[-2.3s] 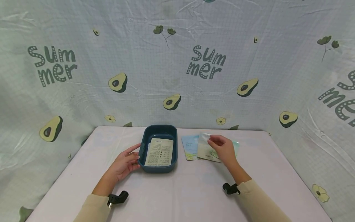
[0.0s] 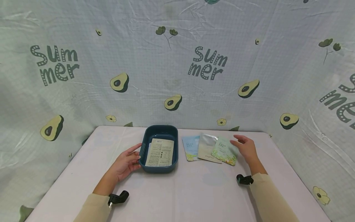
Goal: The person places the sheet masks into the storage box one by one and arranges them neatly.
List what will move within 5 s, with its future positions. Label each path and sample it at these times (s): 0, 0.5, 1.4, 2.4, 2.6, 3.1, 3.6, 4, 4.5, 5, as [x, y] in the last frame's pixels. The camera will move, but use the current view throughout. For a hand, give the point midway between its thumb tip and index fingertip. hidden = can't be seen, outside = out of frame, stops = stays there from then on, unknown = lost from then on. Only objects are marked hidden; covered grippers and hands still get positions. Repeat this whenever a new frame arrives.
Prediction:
right hand: [231, 138] [230, 140] [230, 144] stops

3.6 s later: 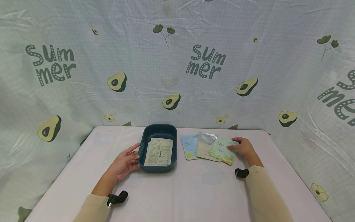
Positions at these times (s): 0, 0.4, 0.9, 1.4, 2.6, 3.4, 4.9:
light green floral sheet mask packet: [224, 150] [223, 150] [224, 150] [224, 150] [223, 153] [220, 156] [206, 159]
right hand: [227, 144] [227, 143] [228, 142] [229, 142] [226, 144] [223, 145] [210, 147]

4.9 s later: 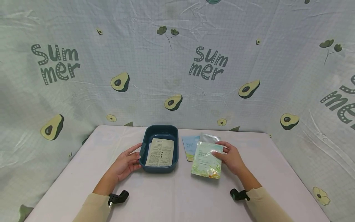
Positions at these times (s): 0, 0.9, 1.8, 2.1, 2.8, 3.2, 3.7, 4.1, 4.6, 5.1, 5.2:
light green floral sheet mask packet: [207, 160] [198, 158] [191, 155] [189, 154] [183, 152] [178, 151] [171, 149] [168, 149] [166, 147] stops
right hand: [211, 148] [202, 147] [195, 143] [193, 141] [187, 140] [183, 138] [176, 136] [172, 135] [169, 133] [166, 134] [165, 135]

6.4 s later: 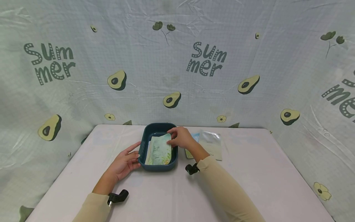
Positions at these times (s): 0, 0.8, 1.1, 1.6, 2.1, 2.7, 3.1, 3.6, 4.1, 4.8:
right hand: [165, 138] [167, 139] [169, 139] [173, 136] [186, 133] [202, 132] [208, 131] [212, 131] [213, 133] [212, 135]

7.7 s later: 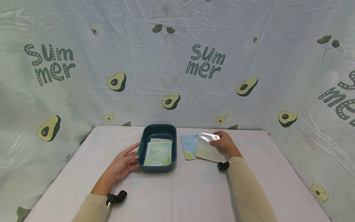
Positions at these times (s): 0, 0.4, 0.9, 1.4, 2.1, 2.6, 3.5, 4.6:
silvery beige sheet mask packet: [209, 147] [208, 147] [207, 148] [207, 148] [207, 149] [206, 152] [200, 155] [191, 151]
right hand: [210, 138] [210, 138] [209, 137] [210, 137] [210, 137] [210, 138] [205, 141] [195, 136]

